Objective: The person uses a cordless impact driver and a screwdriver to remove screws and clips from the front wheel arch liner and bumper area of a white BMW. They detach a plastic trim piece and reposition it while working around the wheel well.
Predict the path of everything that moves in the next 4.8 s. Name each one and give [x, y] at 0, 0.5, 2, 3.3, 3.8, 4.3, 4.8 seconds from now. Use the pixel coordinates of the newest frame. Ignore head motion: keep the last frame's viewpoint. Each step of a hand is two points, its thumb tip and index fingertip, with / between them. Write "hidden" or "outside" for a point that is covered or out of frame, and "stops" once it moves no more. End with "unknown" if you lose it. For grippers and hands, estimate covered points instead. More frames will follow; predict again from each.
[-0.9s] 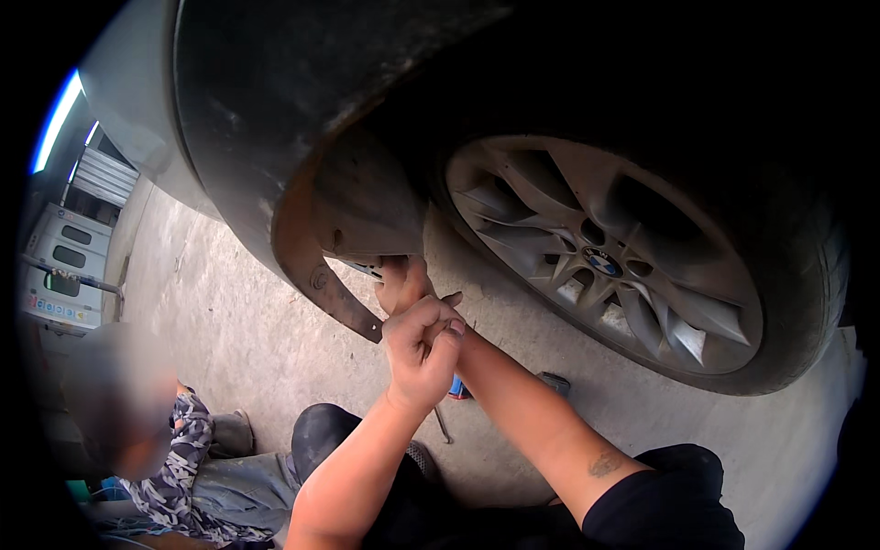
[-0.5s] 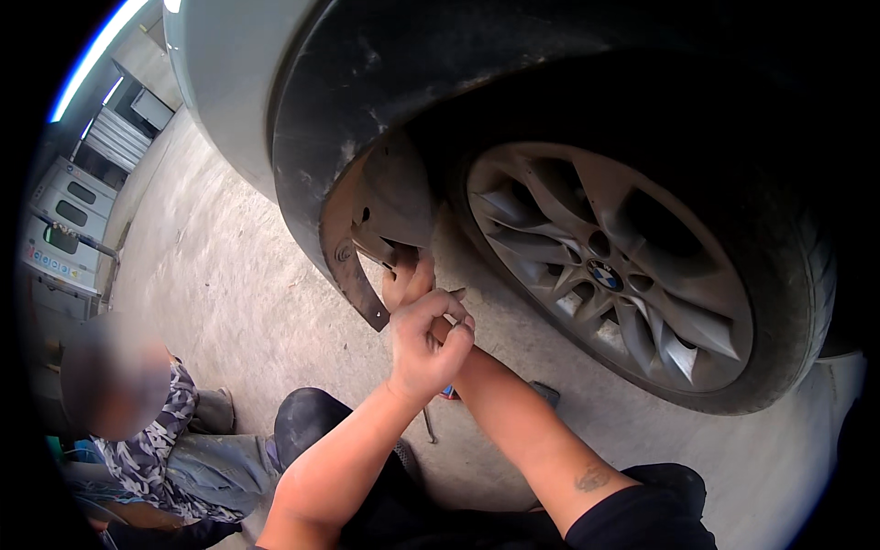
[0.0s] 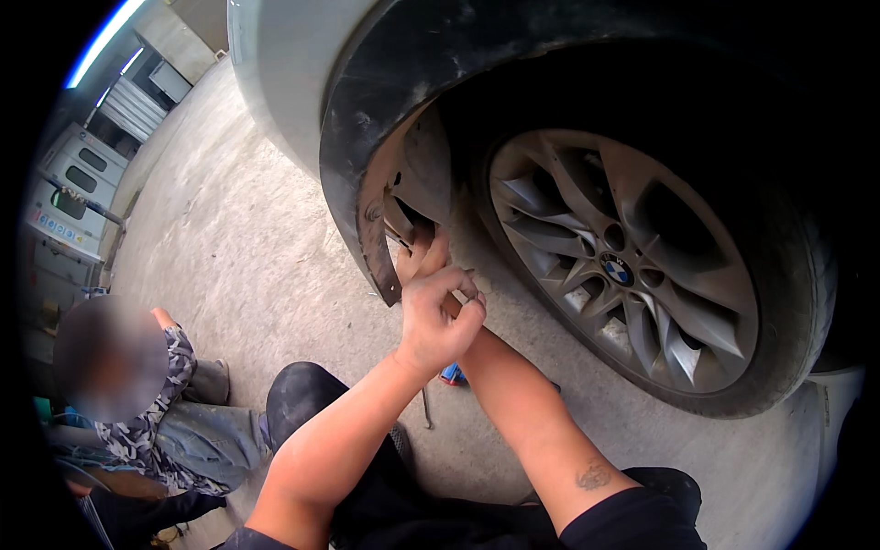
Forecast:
black plastic wheel arch trim: [355, 144] [355, 144] [357, 84] [368, 119] [366, 109] [368, 98] [383, 103]
left hand: [468, 297]/[468, 295] [356, 270]/[365, 271] [362, 235]/[372, 245] [376, 269]/[397, 273] [385, 258]/[394, 250] [397, 257]/[400, 250] [401, 252]/[404, 244]
right hand: [415, 246]/[424, 229] [404, 244]/[407, 232] [399, 258]/[407, 231] [394, 246]/[399, 233] [405, 249]/[402, 226] [384, 244]/[392, 231] [386, 236]/[389, 232]

